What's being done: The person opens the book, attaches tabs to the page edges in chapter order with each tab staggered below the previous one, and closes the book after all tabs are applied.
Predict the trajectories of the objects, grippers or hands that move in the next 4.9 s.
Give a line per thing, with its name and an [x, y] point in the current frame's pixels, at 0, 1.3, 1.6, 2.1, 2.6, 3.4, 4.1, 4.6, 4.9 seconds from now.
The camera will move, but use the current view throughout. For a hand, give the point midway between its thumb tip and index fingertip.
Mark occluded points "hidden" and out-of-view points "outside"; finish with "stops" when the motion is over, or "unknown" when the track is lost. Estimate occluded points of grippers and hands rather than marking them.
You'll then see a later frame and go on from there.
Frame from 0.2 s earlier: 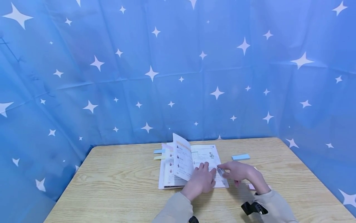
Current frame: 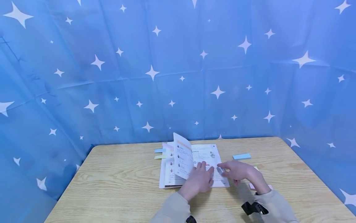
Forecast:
illustrated paperback book with sticky tabs: [194, 165] [193, 165] [193, 165] [193, 165] [193, 165] [183, 167] [189, 165] [191, 166] [191, 167]
left hand: [218, 174] [187, 165] [180, 165] [172, 169] [168, 174] [170, 163] [193, 165] [192, 173] [193, 178]
right hand: [224, 171] [200, 173] [194, 179] [189, 180] [188, 180] [180, 180] [196, 154] [205, 165] [205, 174]

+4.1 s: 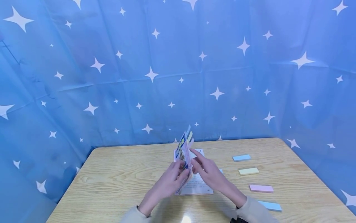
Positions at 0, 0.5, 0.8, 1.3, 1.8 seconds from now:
left hand: [193, 167] [192, 174] [193, 179] [192, 180] [188, 171]
right hand: [195, 155] [205, 166] [205, 176] [203, 183] [198, 174]

